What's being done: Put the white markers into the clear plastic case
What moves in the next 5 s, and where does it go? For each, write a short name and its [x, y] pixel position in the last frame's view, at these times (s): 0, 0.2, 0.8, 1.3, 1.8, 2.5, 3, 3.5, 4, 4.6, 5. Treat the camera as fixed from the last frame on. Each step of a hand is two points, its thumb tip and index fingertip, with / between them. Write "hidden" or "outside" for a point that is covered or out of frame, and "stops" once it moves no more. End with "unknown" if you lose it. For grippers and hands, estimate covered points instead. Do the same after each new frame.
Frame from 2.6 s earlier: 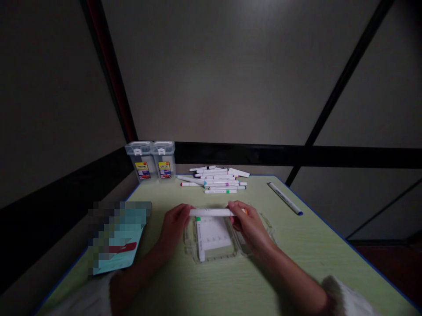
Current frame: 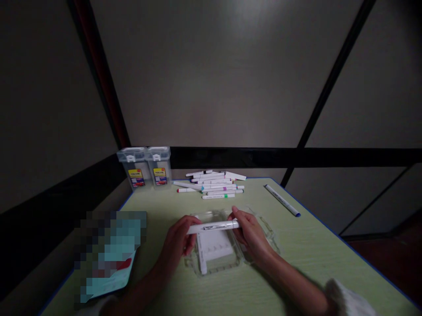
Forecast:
left hand: [192, 221]/[200, 228] [190, 218]/[201, 228] [191, 217]/[202, 227] [191, 218]/[202, 228] [189, 217]/[199, 229] [188, 216]/[196, 228] [184, 214]/[194, 226] [189, 216]/[199, 225] [187, 216]/[194, 221] [188, 217]/[191, 218] [183, 213]/[200, 226]
right hand: [232, 208]/[230, 224] [230, 209]/[228, 225] [228, 213]/[227, 222] [228, 211]/[228, 226] [227, 213]/[225, 228] [224, 215]/[227, 229] [221, 219]/[223, 223] [228, 211]/[226, 225] stops

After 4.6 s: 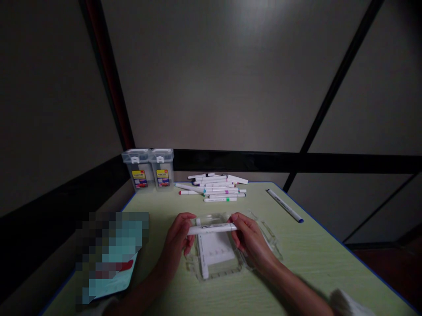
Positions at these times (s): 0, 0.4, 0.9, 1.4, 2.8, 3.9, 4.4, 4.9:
left hand: [191, 219]/[194, 220] [186, 215]/[202, 229] [193, 219]/[199, 226] [192, 220]/[196, 223] [192, 218]/[199, 224] [194, 221]/[196, 219] [194, 223]/[195, 218] [192, 218]/[201, 224]

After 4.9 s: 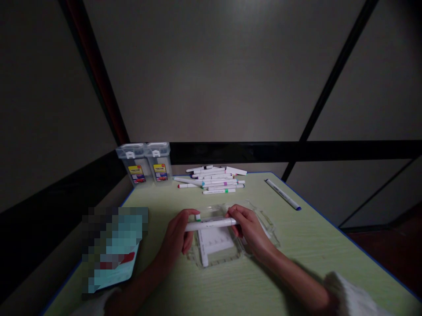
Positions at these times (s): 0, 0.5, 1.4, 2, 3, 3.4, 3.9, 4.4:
left hand: [190, 211]/[199, 216] [192, 214]/[194, 212] [192, 215]/[193, 210] [189, 211]/[199, 215] [191, 212]/[192, 208] [189, 212]/[196, 215] [190, 210]/[198, 223] [190, 210]/[199, 223]

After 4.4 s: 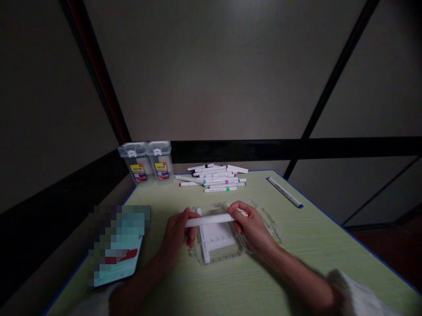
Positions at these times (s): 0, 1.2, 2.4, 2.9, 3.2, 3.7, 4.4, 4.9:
left hand: [192, 208]/[201, 220] [197, 211]/[201, 216] [195, 211]/[203, 212] [195, 212]/[195, 206] [197, 214]/[195, 206] [198, 215]/[195, 205] [195, 211]/[191, 205] [190, 207]/[183, 207]
right hand: [227, 208]/[231, 215] [228, 209]/[230, 215] [230, 204]/[232, 219] [229, 205]/[232, 220] [232, 202]/[229, 217] [230, 202]/[232, 218] [227, 206]/[233, 224] [217, 236]/[207, 234]

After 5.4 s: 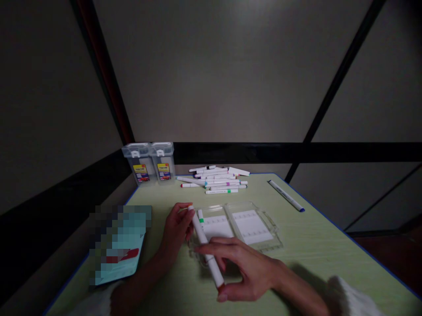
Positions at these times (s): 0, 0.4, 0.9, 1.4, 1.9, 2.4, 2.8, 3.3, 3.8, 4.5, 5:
white marker with red ends: [205, 246] [205, 245] [208, 241] [206, 239] [207, 241] [207, 240] [207, 239] [206, 237] [207, 238] [207, 235] [208, 233]
open clear plastic case: [235, 231] [235, 231] [235, 231] [232, 231] [232, 231] [231, 231] [231, 231] [231, 230] [232, 231] [230, 231] [227, 228]
left hand: [197, 209]/[193, 210] [196, 210]/[194, 208] [203, 220]/[202, 207] [204, 221]/[202, 208] [204, 222]/[203, 212] [205, 222]/[203, 210] [204, 221]/[203, 210] [202, 220]/[201, 208] [204, 221]/[203, 212] [204, 218]/[202, 209] [204, 217]/[199, 209]
right hand: [218, 306]/[196, 253] [215, 300]/[199, 260] [214, 297]/[202, 251] [212, 291]/[202, 250] [214, 294]/[205, 255] [215, 295]/[206, 255] [215, 292]/[206, 254] [215, 291]/[204, 251] [216, 292]/[206, 251] [217, 282]/[206, 246] [224, 270]/[209, 243]

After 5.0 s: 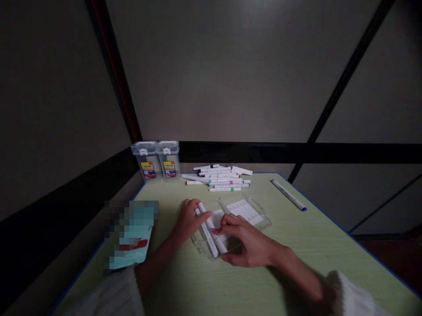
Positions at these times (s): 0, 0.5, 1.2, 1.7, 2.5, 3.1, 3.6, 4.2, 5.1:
white marker with red ends: [212, 227] [211, 225] [210, 225] [209, 225] [207, 223] [206, 221] [207, 218] [249, 183] [279, 190]
left hand: [208, 213]/[203, 206] [205, 211]/[200, 202] [205, 212]/[198, 205] [197, 202]/[195, 203] [189, 198]/[192, 200] [184, 199]/[186, 198] [187, 199]/[189, 198] [192, 198]/[191, 197] [193, 198]/[192, 198]
right hand: [227, 261]/[213, 236] [224, 259]/[211, 233] [222, 260]/[214, 235] [221, 254]/[213, 234] [220, 245]/[217, 236] [218, 237]/[225, 240] [222, 232]/[227, 237] [256, 195]/[261, 204] [286, 197]/[292, 200]

